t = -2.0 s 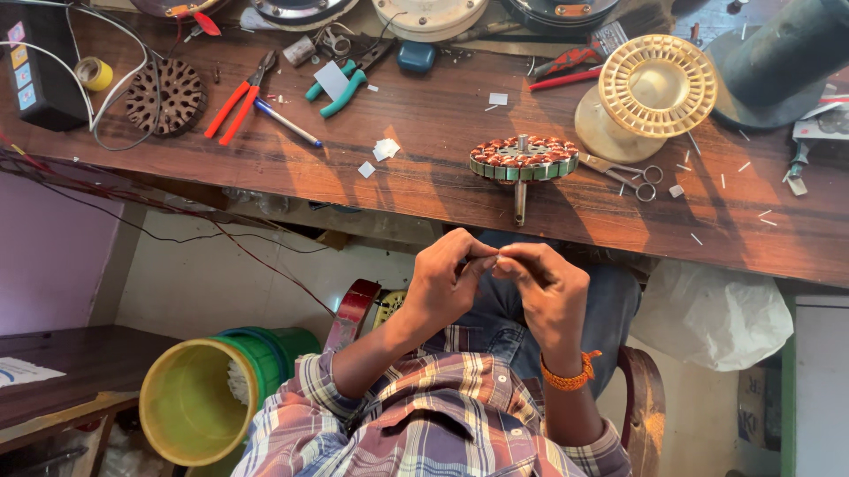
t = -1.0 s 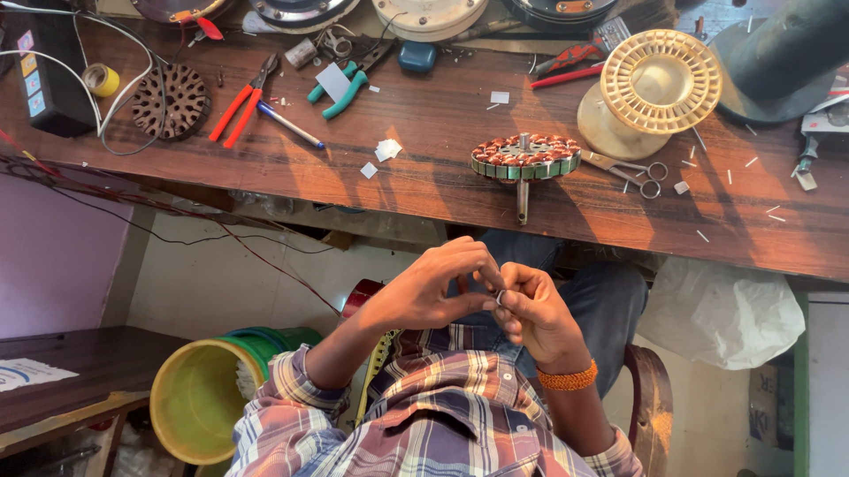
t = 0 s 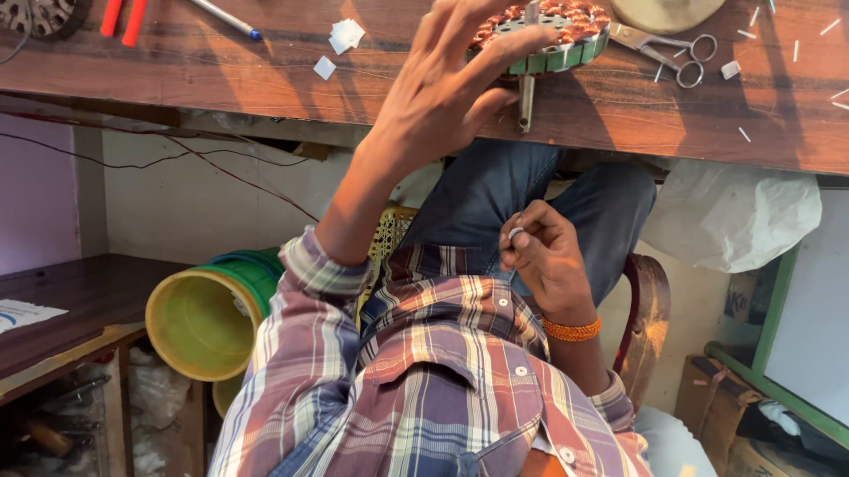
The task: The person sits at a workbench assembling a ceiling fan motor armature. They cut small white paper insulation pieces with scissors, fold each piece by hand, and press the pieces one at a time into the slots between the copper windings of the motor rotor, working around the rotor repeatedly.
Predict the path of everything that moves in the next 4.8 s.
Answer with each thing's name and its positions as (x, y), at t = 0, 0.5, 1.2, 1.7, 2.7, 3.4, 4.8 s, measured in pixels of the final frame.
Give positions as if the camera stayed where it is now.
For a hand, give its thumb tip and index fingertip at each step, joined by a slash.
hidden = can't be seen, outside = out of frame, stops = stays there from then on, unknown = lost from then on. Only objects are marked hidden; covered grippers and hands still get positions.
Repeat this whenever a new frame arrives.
copper-wound fan motor armature: (541, 40) (550, 17) (548, 14) (544, 15) (560, 15) (552, 19) (580, 58)
small white insulation paper piece: (515, 233) (573, 197) (582, 57) (557, 56) (587, 22) (586, 21) (589, 66)
left hand: (505, 91)/(532, 38) (534, 45)/outside (540, 38)/outside (545, 49)/outside (561, 42)/outside (570, 34)/outside (579, 95)/(592, 24)
right hand: (520, 233)/(523, 227) (576, 199)/(578, 195) (581, 57)/(600, 55) (559, 57)/(572, 50) (600, 21)/(603, 15) (596, 26)/(607, 11) (582, 80)/(615, 17)

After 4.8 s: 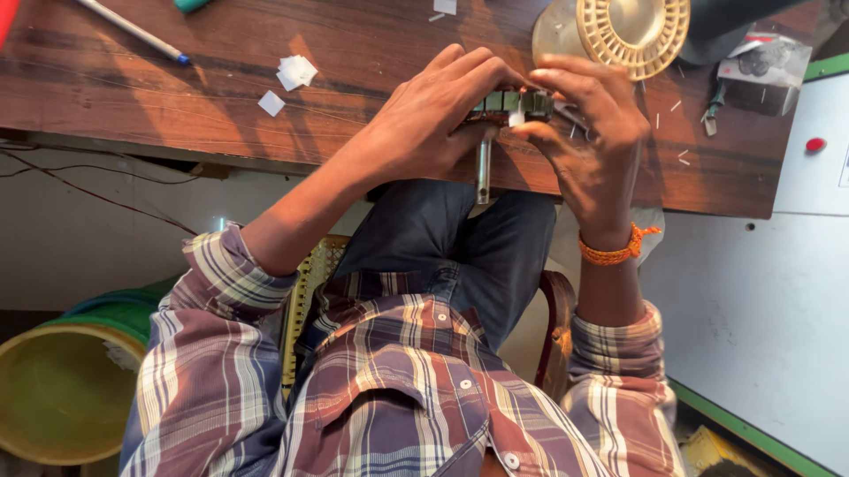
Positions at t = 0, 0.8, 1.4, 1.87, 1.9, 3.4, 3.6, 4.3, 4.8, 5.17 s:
copper-wound fan motor armature: (504, 106) (498, 128) (501, 118) (509, 104) (506, 106) (489, 103) stops
steel scissors: (574, 119) (574, 119) (574, 119) (574, 119) (574, 119) (583, 174) (587, 216) (432, 253) (425, 253) (528, 249)
small white insulation paper piece: (516, 117) (498, 144) (490, 121) hidden hidden hidden hidden hidden hidden hidden
small white insulation paper piece: (271, 103) (271, 103) (271, 103) (271, 103) (271, 103) (267, 148) (335, 192) (422, 215) (408, 213) (417, 220)
left hand: (502, 137)/(513, 79) (500, 144)/(477, 106) (474, 140)/(469, 97) (461, 126)/(479, 88) (458, 130)/(479, 91) (272, 142)/(260, 123) (334, 185)/(333, 180) (414, 198)/(417, 196) (404, 193)/(405, 192) (405, 215)/(408, 217)
right hand: (511, 127)/(537, 79) (495, 149)/(512, 96) (489, 131)/(511, 86) (603, 129)/(594, 118) (601, 128)/(594, 119) (572, 211)/(603, 172) (542, 237)/(558, 211) (425, 333)/(401, 283) (429, 314)/(411, 285) (510, 308)/(500, 283)

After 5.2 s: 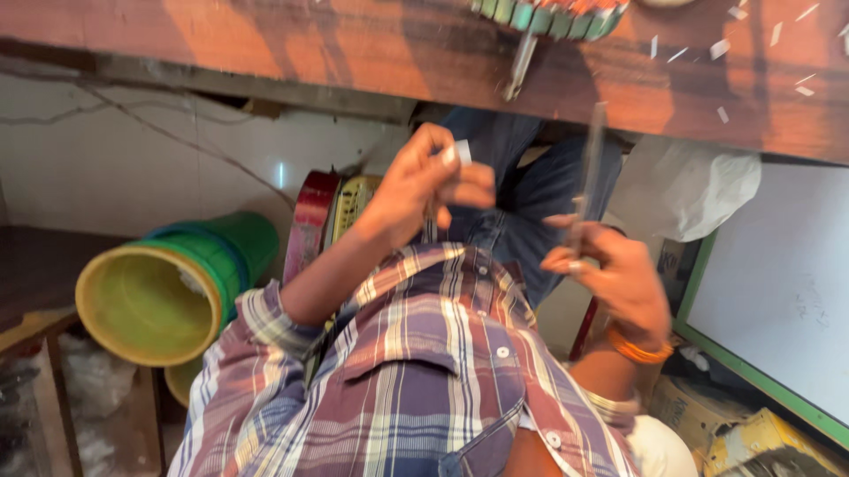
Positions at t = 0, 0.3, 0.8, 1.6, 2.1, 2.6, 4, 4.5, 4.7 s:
steel scissors: (586, 192) (652, 39) (694, 4) stops
small white insulation paper piece: (459, 152) (483, 200) (498, 181) (487, 165) (479, 142) (507, 140) (496, 152) (481, 160) (477, 155)
left hand: (451, 152)/(454, 156) (476, 196)/(478, 188) (481, 183)/(477, 186) (474, 160)/(476, 158) (463, 137)/(458, 132) (491, 143)/(489, 127) (474, 151)/(475, 143) (466, 150)/(467, 141) (459, 160)/(472, 139)
right hand: (560, 261)/(551, 234) (637, 106)/(646, 81) (488, 194)/(494, 171) (487, 175)/(494, 163) (478, 136)/(484, 123) (502, 137)/(509, 125) (493, 147)/(491, 135) (476, 153)/(481, 139) (473, 153)/(476, 146)

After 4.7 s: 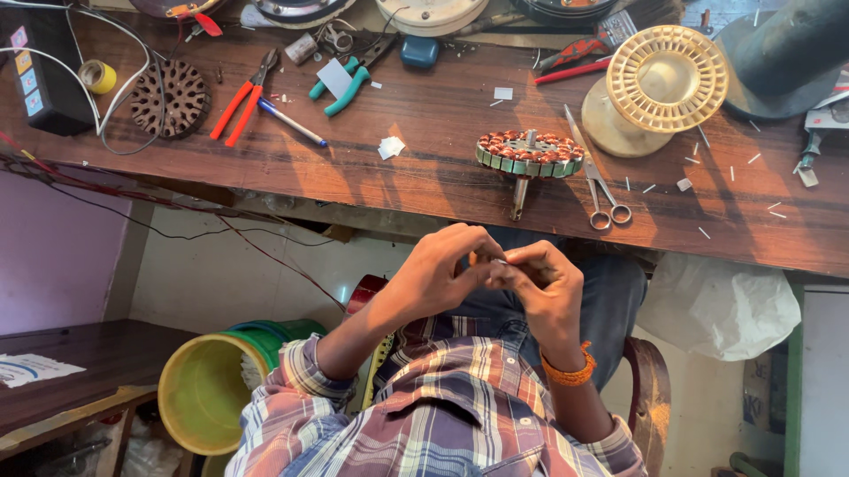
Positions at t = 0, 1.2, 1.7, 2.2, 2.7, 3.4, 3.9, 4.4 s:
copper-wound fan motor armature: (529, 156) (529, 156) (542, 138) (549, 144) (559, 141) (554, 148) (552, 149) (541, 143)
small white insulation paper piece: (501, 262) (567, 301) (637, 275) (572, 191) (552, 192) (584, 160) (570, 155) (571, 143)
left hand: (491, 270)/(501, 254) (513, 200)/(552, 153) (543, 151)/(531, 109) (551, 165)/(542, 89) (550, 173)/(568, 123) (552, 170)/(565, 135) (560, 168)/(570, 134) (566, 159)/(568, 103)
right hand: (506, 267)/(509, 262) (572, 306)/(572, 301) (639, 278)/(648, 276) (577, 188)/(588, 189) (562, 189)/(568, 190) (588, 161)/(599, 158) (584, 160)/(583, 149) (583, 153)/(583, 144)

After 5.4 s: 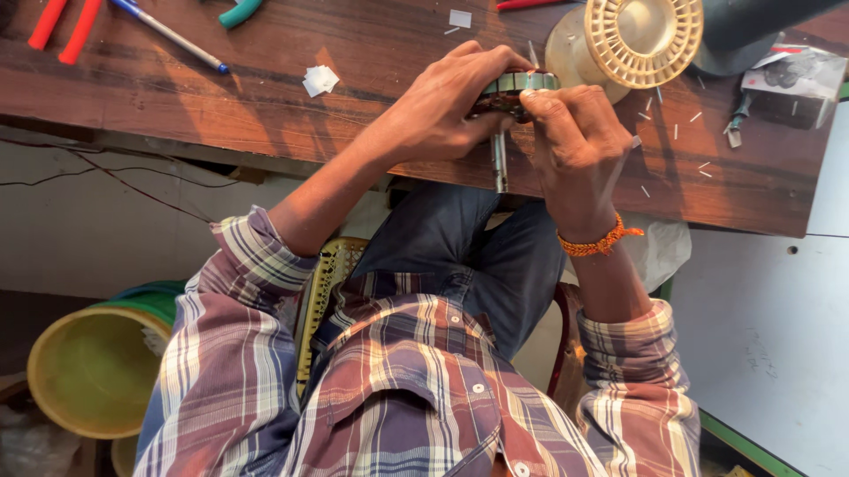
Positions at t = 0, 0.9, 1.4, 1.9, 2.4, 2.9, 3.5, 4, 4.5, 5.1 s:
copper-wound fan motor armature: (513, 90) (500, 142) (508, 140) (500, 120) (489, 107) stops
steel scissors: (533, 56) (533, 56) (533, 56) (533, 56) (533, 56) (550, 126) (563, 164) (583, 264) (568, 320) (561, 293)
small white insulation paper piece: hidden hidden hidden hidden hidden (304, 156) (380, 210) (440, 252) hidden hidden
left hand: (512, 118)/(525, 69) (513, 160)/(489, 123) (492, 158)/(494, 120) (470, 148)/(500, 112) (355, 139)/(320, 76) (295, 167)/(298, 155) outside (430, 252)/(439, 246) (377, 361)/(386, 359) (437, 464)/(429, 447)
right hand: (528, 109)/(528, 97) (506, 160)/(520, 122) (543, 152)/(575, 104) (596, 171)/(590, 158) (585, 179)/(578, 168) (565, 175)/(572, 172) (548, 210)/(576, 168) (525, 254)/(531, 242) (501, 351)/(477, 305) (488, 328)/(485, 273)

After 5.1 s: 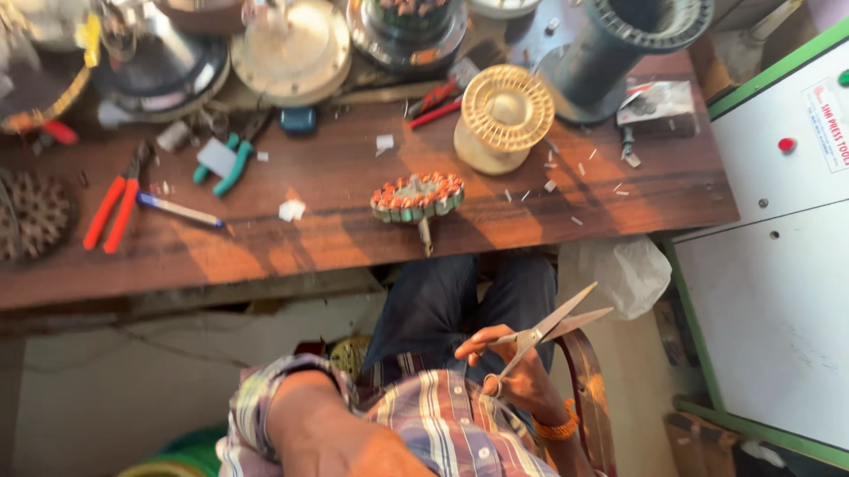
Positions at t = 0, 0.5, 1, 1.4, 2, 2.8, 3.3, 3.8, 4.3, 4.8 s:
steel scissors: (533, 337) (481, 322) (456, 345) (474, 341) (476, 201) stops
small white insulation paper piece: hidden (437, 298) (437, 308) (430, 299) (444, 318) (451, 315) (413, 315) (416, 307) (419, 300) hidden
left hand: outside (425, 298)/(427, 287) (431, 301)/(433, 301) (424, 293)/(427, 295) (435, 320)/(438, 317) (447, 313)/(451, 312) (405, 311)/(407, 309) (410, 310)/(402, 312) (412, 307)/(407, 303) (377, 295)/(374, 289)
right hand: (485, 390)/(472, 339) (473, 379)/(458, 354) (470, 421)/(447, 386) (488, 402)/(471, 380) (505, 249)/(494, 234) (455, 318)/(457, 315) (739, 251)/(705, 201) (432, 320)/(432, 306) (428, 299)/(427, 295) (459, 317)/(442, 312)

